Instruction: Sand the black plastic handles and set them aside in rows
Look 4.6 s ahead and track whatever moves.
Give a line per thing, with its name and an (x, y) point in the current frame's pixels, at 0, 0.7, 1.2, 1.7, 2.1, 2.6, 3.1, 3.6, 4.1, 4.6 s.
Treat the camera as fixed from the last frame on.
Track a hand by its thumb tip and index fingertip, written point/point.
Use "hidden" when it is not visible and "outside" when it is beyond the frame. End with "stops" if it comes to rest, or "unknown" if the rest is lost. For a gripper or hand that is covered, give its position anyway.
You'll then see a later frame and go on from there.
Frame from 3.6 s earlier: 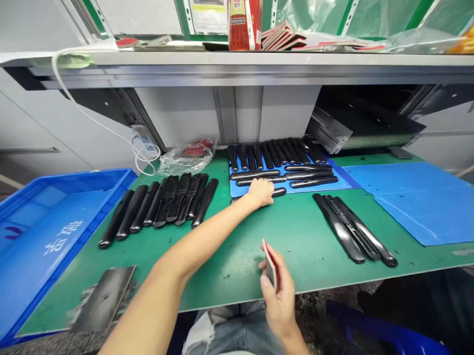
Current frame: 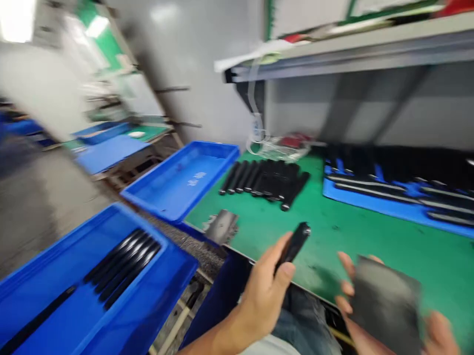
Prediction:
red and gray sanding pad: (385, 304) (375, 266) (392, 303) (417, 276) (437, 253) (338, 291) outside outside outside (361, 306)
black plastic handle: (289, 254) (339, 293) (303, 283) (314, 283) (324, 284) (318, 276) (310, 296) (300, 322) (282, 277) (285, 248)
left hand: (292, 265)/(292, 244) (335, 300)/(350, 278) (316, 255)/(316, 274) unknown
right hand: (424, 303)/(367, 263) (374, 277)/(350, 253) (411, 303)/(374, 266) unknown

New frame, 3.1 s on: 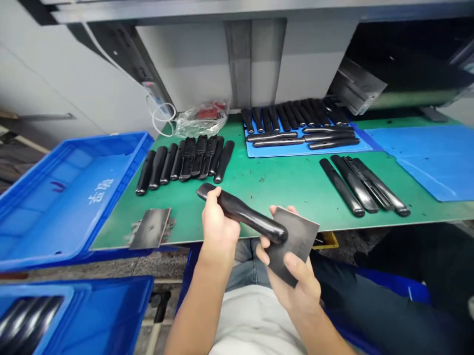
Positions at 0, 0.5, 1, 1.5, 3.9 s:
red and gray sanding pad: (292, 244) (300, 289) (304, 256) (268, 226) (263, 206)
black plastic handle: (236, 241) (227, 267) (205, 243) (213, 215) (207, 224)
right hand: (299, 247)/(292, 209) (314, 277)/(288, 232) (317, 261)/(302, 219) (266, 223)/(267, 204) (252, 198)/(251, 186)

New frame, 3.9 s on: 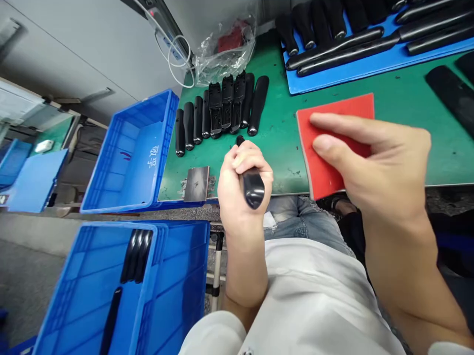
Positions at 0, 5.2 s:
red and gray sanding pad: (337, 144) (354, 163)
black plastic handle: (249, 177) (255, 170)
right hand: (314, 134)/(315, 112) (345, 157)/(360, 129)

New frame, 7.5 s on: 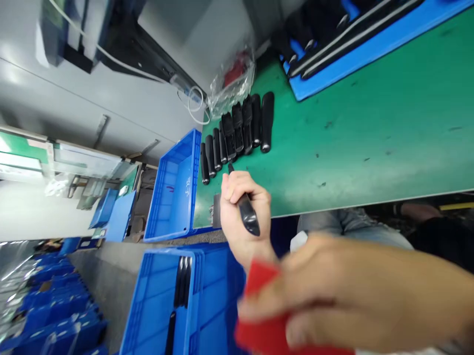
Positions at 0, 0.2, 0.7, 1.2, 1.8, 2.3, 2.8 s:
red and gray sanding pad: (278, 316) (394, 289) outside hidden hidden (435, 310) (318, 159)
black plastic handle: (244, 205) (227, 165) (272, 106) (280, 114) stops
black plastic handle: hidden outside outside outside (416, 109) (331, 203) (300, 254)
left hand: (227, 173)/(230, 186) (207, 137)/(227, 131) (284, 99)/(276, 83) (397, 31)/(401, 2) (441, 109)/(430, 83) (349, 151)/(349, 152) (289, 212)/(323, 208)
right hand: (282, 330)/(232, 319) (375, 335)/(311, 293) outside/(440, 147) unknown

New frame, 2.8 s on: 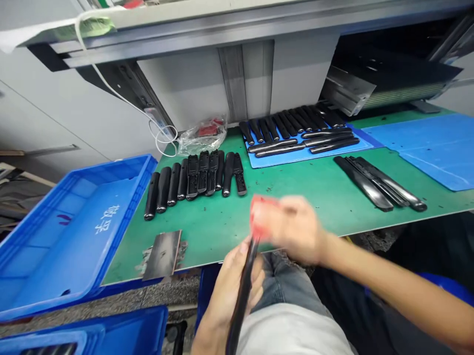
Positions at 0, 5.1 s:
red and gray sanding pad: (262, 217) (286, 281)
black plastic handle: (244, 291) (231, 301)
left hand: (244, 252)/(262, 250) (226, 301)/(241, 307)
right hand: (271, 210)/(258, 197) (309, 292)/(250, 259)

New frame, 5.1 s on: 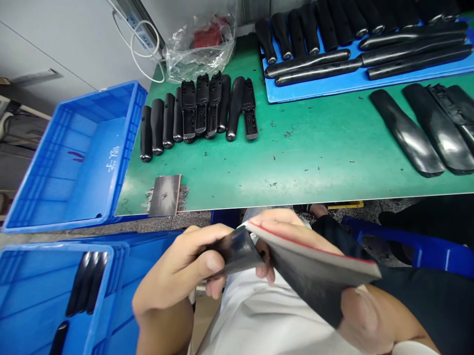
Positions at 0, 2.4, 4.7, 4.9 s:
red and gray sanding pad: (315, 271) (309, 248) (302, 269) (303, 269)
black plastic handle: (230, 252) (210, 192) hidden (224, 220)
left hand: (220, 260)/(241, 260) (189, 180)/(188, 169) unknown
right hand: (369, 308)/(254, 222) (348, 284)/(274, 191) (371, 236)/(266, 191) (341, 244)/(263, 203)

